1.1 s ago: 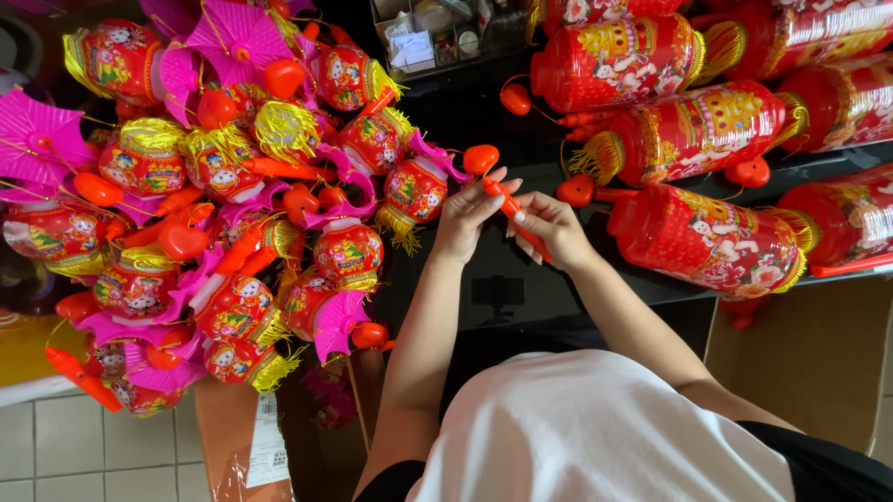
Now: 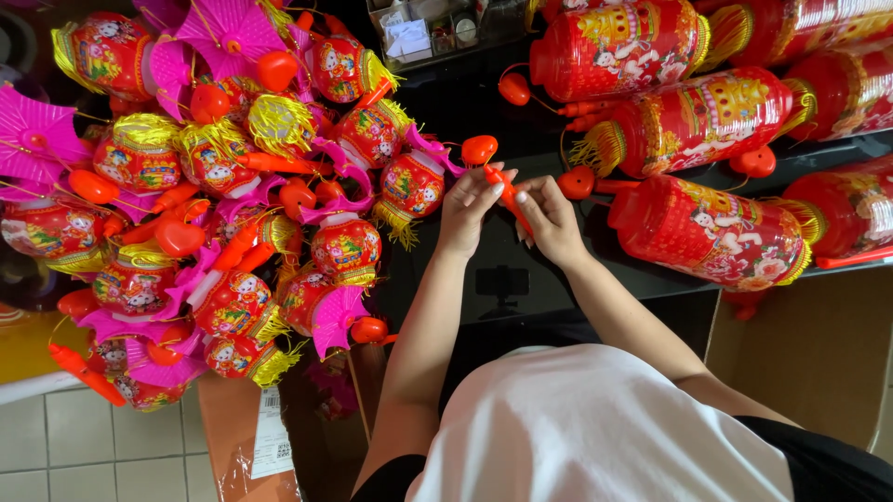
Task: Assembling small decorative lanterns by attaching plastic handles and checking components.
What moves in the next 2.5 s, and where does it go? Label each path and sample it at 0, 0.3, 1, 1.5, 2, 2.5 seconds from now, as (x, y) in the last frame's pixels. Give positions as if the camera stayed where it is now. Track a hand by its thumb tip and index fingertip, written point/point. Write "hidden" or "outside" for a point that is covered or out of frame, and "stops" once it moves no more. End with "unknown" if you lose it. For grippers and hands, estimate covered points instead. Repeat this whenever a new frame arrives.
right hand: (519, 201)/(517, 188) (509, 205)/(506, 192) (505, 216)/(515, 192) (506, 209)/(503, 202) (511, 197)/(503, 213) (514, 199)/(504, 215)

